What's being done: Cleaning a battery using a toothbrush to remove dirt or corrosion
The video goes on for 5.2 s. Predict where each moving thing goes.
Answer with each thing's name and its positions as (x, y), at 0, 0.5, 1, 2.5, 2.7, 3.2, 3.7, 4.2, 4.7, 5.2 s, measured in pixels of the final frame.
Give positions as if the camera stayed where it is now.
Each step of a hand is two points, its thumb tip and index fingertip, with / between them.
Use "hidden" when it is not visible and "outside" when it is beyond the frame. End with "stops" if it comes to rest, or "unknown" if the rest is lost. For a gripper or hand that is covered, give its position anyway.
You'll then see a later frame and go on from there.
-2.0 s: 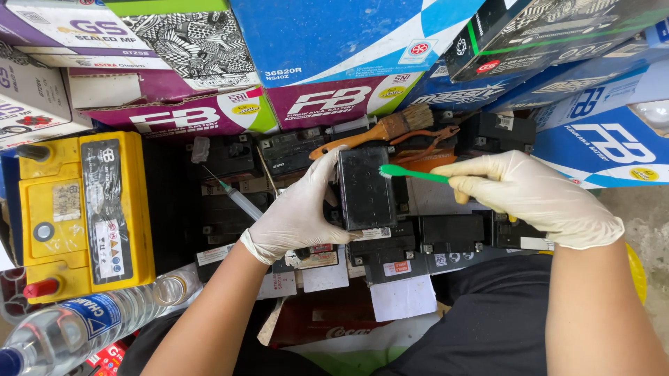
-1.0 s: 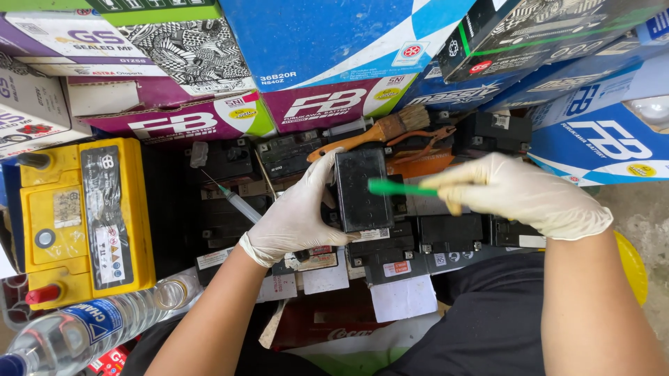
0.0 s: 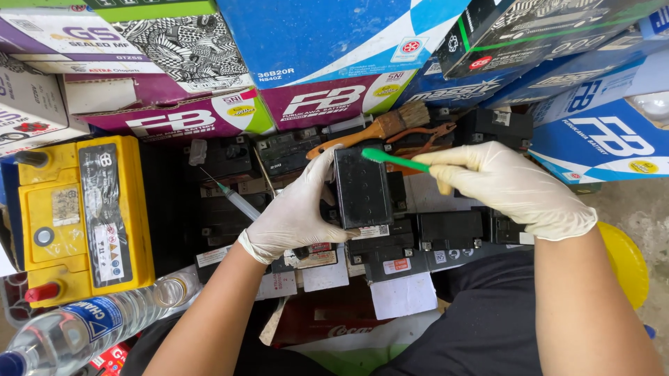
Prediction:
green toothbrush: (406, 163) (413, 205) (412, 162) (411, 199) (416, 208) (410, 214) (410, 165) (406, 163) (384, 183) (374, 177)
left hand: (369, 236)/(346, 148) (366, 238)/(350, 152) (368, 237)/(349, 149) (361, 237)/(343, 147) (365, 237)/(345, 146) (360, 235)/(350, 150) (361, 236)/(342, 146) (357, 236)/(342, 147) (359, 237)/(340, 147) (342, 237)/(337, 147)
right hand: (435, 170)/(414, 173) (448, 203)/(420, 202) (438, 168)/(439, 195) (443, 200)/(419, 201) (447, 203)/(422, 209) (441, 210)/(415, 210) (441, 171)/(417, 176) (436, 169)/(414, 169) (415, 199)/(385, 176) (404, 194)/(375, 171)

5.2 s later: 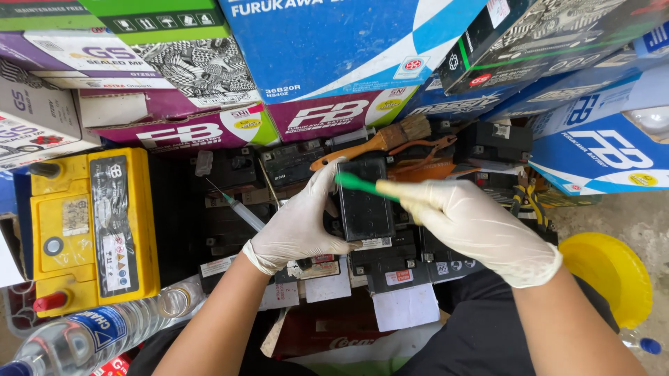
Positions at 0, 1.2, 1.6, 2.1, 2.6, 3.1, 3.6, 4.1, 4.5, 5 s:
green toothbrush: (377, 189) (375, 218) (379, 239) (381, 210) (401, 199) (411, 215) (414, 171) (404, 214) (409, 180) (394, 167)
left hand: (346, 248)/(341, 159) (346, 249)/(341, 155) (361, 247)/(341, 157) (347, 248)/(341, 157) (349, 249)/(341, 158) (350, 250)/(341, 157) (351, 246)/(343, 156) (362, 250)/(345, 156) stops
right hand: (407, 207)/(379, 183) (416, 224)/(374, 212) (411, 234)/(375, 233) (425, 213)/(381, 204) (443, 201)/(401, 195) (445, 217)/(410, 210) (458, 179)/(413, 171) (434, 212)/(401, 210) (441, 183)/(410, 176) (430, 181)/(399, 159)

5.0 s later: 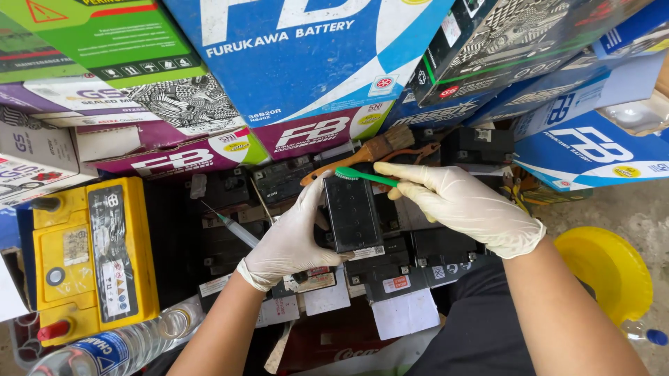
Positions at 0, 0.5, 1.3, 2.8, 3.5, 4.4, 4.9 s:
green toothbrush: (376, 179) (383, 201) (384, 187) (390, 219) (392, 202) (391, 223) (389, 205)
right hand: (411, 189)/(381, 170) (407, 208)/(382, 195) (412, 187)/(383, 182) (415, 221)/(390, 213) (418, 207)/(394, 195) (415, 223)/(390, 217) (417, 208)/(389, 197)

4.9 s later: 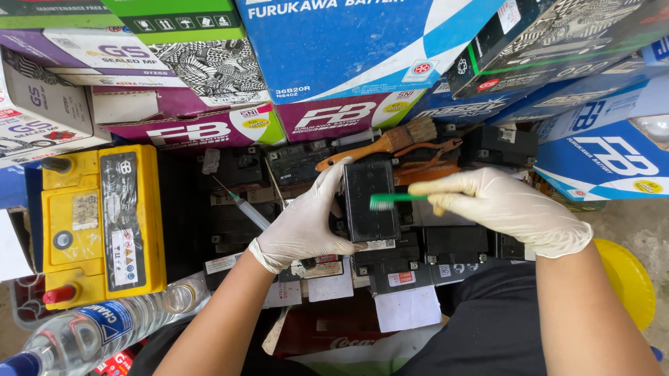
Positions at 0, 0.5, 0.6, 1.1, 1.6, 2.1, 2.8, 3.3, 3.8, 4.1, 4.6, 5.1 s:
green toothbrush: (409, 197) (411, 188) (410, 213) (412, 214) (417, 173) (417, 186) (418, 189) (417, 201) (416, 185) (412, 208) (410, 196) (409, 210)
right hand: (438, 203)/(409, 189) (447, 188)/(414, 186) (439, 215)/(409, 206) (442, 215)/(410, 206) (443, 178)/(424, 165) (449, 189)/(415, 185) (446, 195)/(420, 183) (443, 207)/(418, 196) (443, 193)/(418, 181) (432, 218)/(411, 206) (427, 201)/(411, 215) (424, 210)/(416, 236)

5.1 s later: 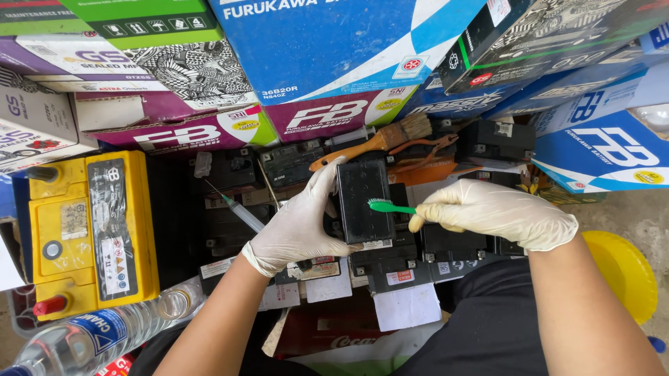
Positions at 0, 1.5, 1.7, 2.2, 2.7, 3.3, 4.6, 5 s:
green toothbrush: (402, 209) (402, 192) (400, 190) (401, 202) (404, 200) (398, 172) (399, 175) (398, 168)
right hand: (418, 209)/(411, 235) (419, 194)/(410, 215) (419, 195)/(408, 210) (423, 206)/(412, 224) (426, 206)/(414, 222) (419, 180)/(408, 197) (416, 181)/(404, 198) (417, 175)/(407, 198)

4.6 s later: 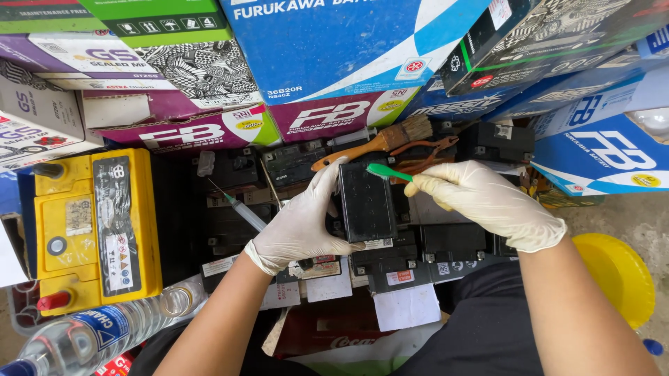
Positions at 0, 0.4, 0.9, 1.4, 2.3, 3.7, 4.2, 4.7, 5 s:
green toothbrush: (399, 175) (398, 168) (404, 225) (405, 222) (396, 211) (381, 237) (382, 240) (393, 230) (390, 234)
right hand: (416, 182)/(404, 198) (417, 175)/(408, 199) (422, 223)/(417, 247) (424, 221)/(416, 244) (414, 211)/(405, 235) (388, 237)/(399, 258) (389, 244)/(411, 256) (401, 233)/(414, 253) (398, 236)/(409, 259)

